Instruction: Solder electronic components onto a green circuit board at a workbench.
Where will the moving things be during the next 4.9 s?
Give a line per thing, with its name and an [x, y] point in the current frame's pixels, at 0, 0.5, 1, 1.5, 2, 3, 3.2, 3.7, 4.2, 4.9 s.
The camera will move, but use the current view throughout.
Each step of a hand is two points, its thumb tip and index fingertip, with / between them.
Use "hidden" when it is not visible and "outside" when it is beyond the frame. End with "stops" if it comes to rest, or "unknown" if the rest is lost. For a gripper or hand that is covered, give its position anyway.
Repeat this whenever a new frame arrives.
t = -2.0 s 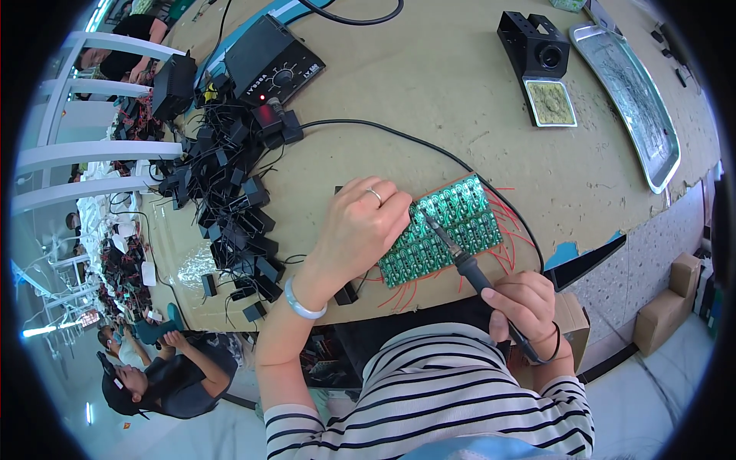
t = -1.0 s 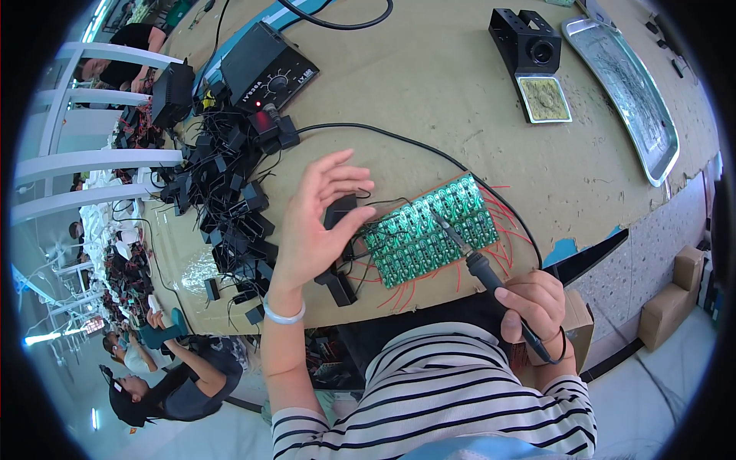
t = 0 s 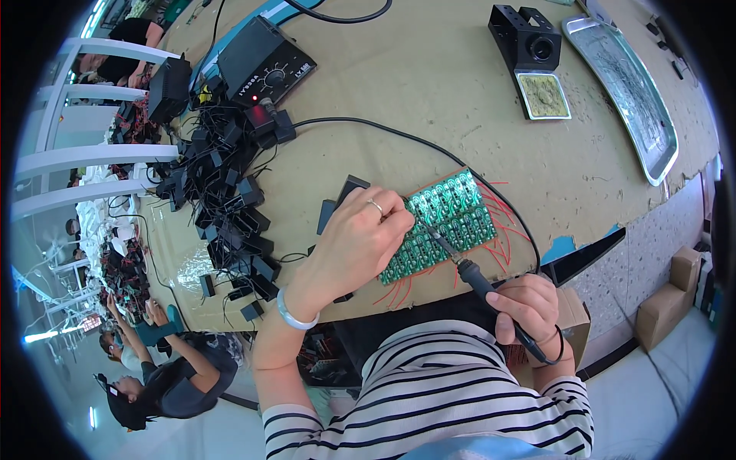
soldering iron: [477, 281] [470, 286] [496, 281] [500, 281] [516, 270] [499, 283] [503, 282] [503, 280] [494, 270] [469, 263]
black plastic case with wires: hidden hidden hidden hidden hidden [238, 206] [232, 193] [212, 144] [335, 188] [342, 184]
black plastic case with wires: hidden hidden hidden hidden hidden hidden hidden [253, 153] [333, 164] [333, 164]
left hand: [401, 231]/[406, 223] [405, 227]/[407, 220] [406, 229]/[406, 222] [408, 226]/[408, 221] [263, 319]/[206, 355] [253, 212]/[246, 206] [218, 210]/[227, 200] [190, 165]/[197, 137] [402, 205]/[417, 186] [403, 209]/[403, 204]
right hand: [496, 305]/[491, 295] [484, 312]/[479, 298] [511, 314]/[507, 299] [518, 312]/[512, 298] [538, 305]/[533, 286] [524, 318]/[517, 297] [526, 317]/[519, 298] [522, 308]/[518, 295] [515, 297]/[509, 283] [487, 289]/[479, 279]

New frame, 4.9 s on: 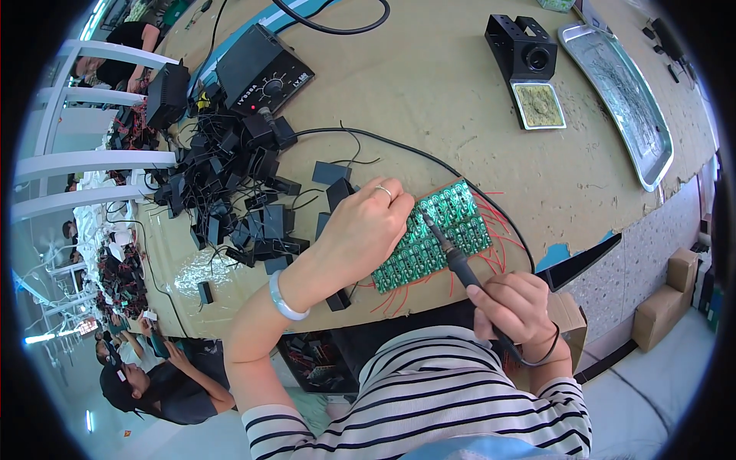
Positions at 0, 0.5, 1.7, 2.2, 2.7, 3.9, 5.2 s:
soldering iron: [465, 271] [496, 275] [492, 290] [479, 285] [473, 290] [518, 287] [480, 263]
black plastic case with wires: [331, 174] [331, 174] [331, 174] [331, 174] [331, 174] hidden [368, 157]
left hand: [400, 218]/[400, 213] [401, 217]/[401, 212] [405, 236]/[420, 225] [404, 233]/[411, 226] [415, 229]/[412, 227] [385, 165]/[367, 163] [410, 201]/[408, 198]
right hand: [482, 296]/[475, 287] [512, 305]/[507, 291] [511, 317]/[505, 305] [499, 309]/[492, 298] [482, 320]/[480, 303] [527, 321]/[528, 304] [500, 291]/[493, 278]

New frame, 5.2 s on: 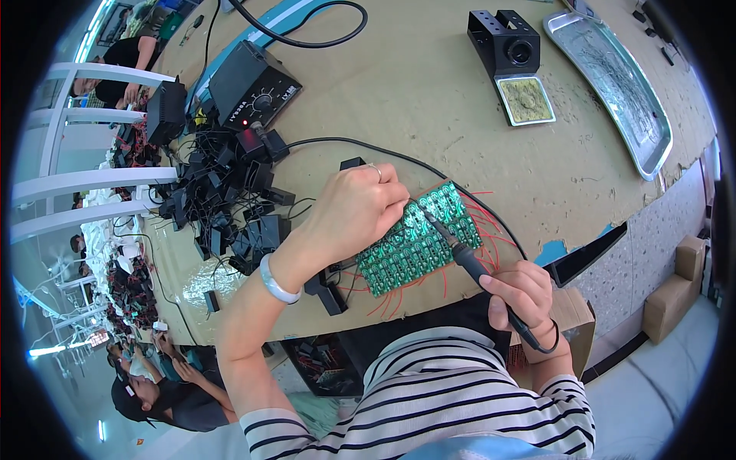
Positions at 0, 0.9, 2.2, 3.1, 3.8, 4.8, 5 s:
soldering iron: [471, 264] [498, 277] [493, 287] [478, 285] [484, 286] [499, 297] [513, 293]
black plastic case with wires: [353, 166] [354, 165] [371, 168] [365, 180] [357, 190] stops
left hand: [400, 206]/[398, 203] [400, 202]/[390, 204] [396, 222]/[417, 212] [406, 236]/[407, 231] stops
right hand: [493, 292]/[485, 278] [515, 307]/[510, 295] [510, 313]/[505, 300] [494, 311]/[489, 298] [502, 314]/[498, 300] [496, 344]/[505, 315] [506, 340]/[519, 310]

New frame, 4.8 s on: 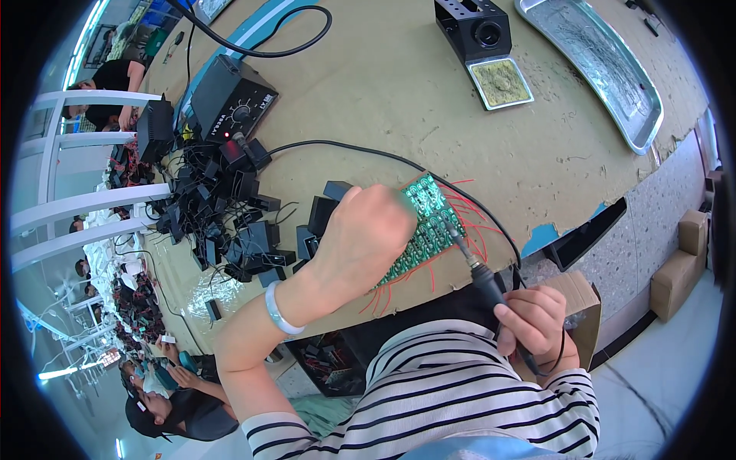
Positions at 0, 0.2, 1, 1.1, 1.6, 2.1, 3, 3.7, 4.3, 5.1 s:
soldering iron: [489, 287] [503, 282] [507, 282] [505, 281] [509, 274] [496, 266] [460, 257] [486, 272] [489, 276] [483, 279]
black plastic case with wires: hidden hidden hidden hidden hidden [311, 204] [321, 165] [322, 161] hidden hidden
left hand: [385, 232]/[389, 228] [384, 232]/[389, 227] [386, 225]/[393, 220] [386, 226]/[391, 219] [293, 207]/[296, 192] [287, 134]/[308, 128] [394, 193]/[385, 189] [396, 189]/[387, 187] [376, 193]/[373, 186] [393, 215]/[402, 212]
right hand: [489, 336]/[496, 306] [498, 331]/[510, 300] [516, 319]/[514, 301] [515, 319]/[513, 302] [523, 309]/[520, 293] [515, 297]/[507, 284] [481, 283]/[468, 268] [497, 309]/[494, 289] [498, 310]/[496, 291] [488, 318]/[493, 294]

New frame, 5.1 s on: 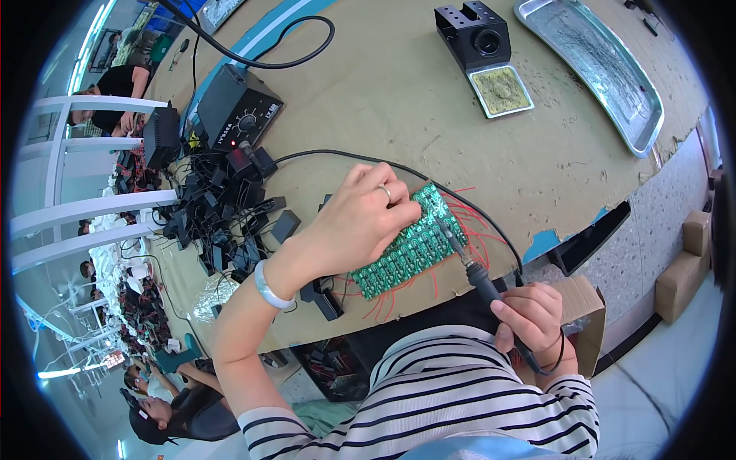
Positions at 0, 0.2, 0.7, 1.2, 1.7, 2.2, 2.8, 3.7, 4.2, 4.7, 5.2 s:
soldering iron: [484, 285] [478, 285] [470, 283] [490, 286] [493, 287] [505, 280] [500, 281] [489, 261] [478, 252] [471, 260] [495, 270]
left hand: [396, 223]/[405, 219] [400, 225]/[404, 219] [402, 220]/[405, 213] [402, 220]/[403, 214] [402, 224]/[404, 215] [277, 261]/[279, 252] [256, 261]/[227, 261] [401, 189]/[395, 187] [406, 190]/[401, 190] stops
right hand: [489, 323]/[494, 299] [487, 316]/[486, 298] [482, 314]/[478, 297] [492, 327]/[496, 302] [501, 324]/[502, 302] [516, 312]/[515, 295] [517, 314]/[514, 297] [510, 282]/[501, 272] [500, 273]/[491, 262] [485, 289]/[480, 275] [505, 305]/[505, 285]

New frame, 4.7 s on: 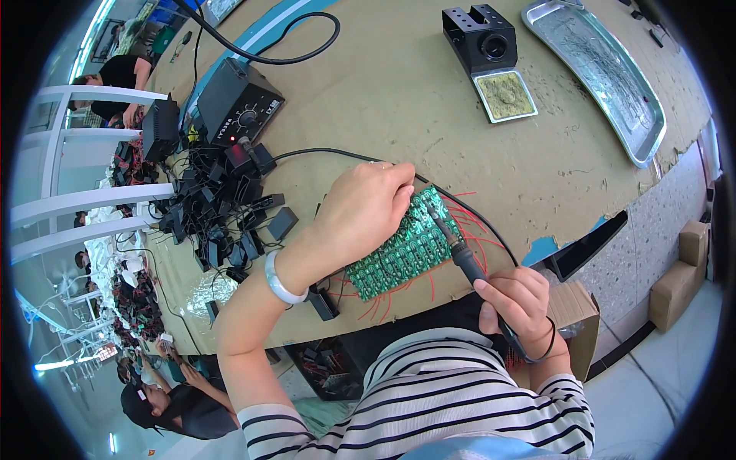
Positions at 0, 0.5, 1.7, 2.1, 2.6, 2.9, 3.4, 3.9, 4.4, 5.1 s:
soldering iron: [469, 264] [493, 275] [500, 286] [484, 280] [473, 283] [469, 286] [507, 285] stops
left hand: [407, 190]/[398, 191] [407, 189]/[398, 190] [395, 237]/[411, 221] [404, 219]/[415, 210] [405, 221]/[413, 215] [403, 225]/[412, 219] [405, 224]/[408, 219] [400, 224]/[413, 208] [343, 321]/[324, 308] [289, 270]/[291, 265]
right hand: [483, 293]/[478, 280] [502, 310]/[503, 290] [501, 327]/[511, 302] [500, 306]/[494, 293] [485, 309]/[481, 302] [473, 320]/[474, 306] [497, 336]/[513, 303] [501, 336]/[512, 307] [517, 316]/[514, 299] [522, 321]/[520, 302]

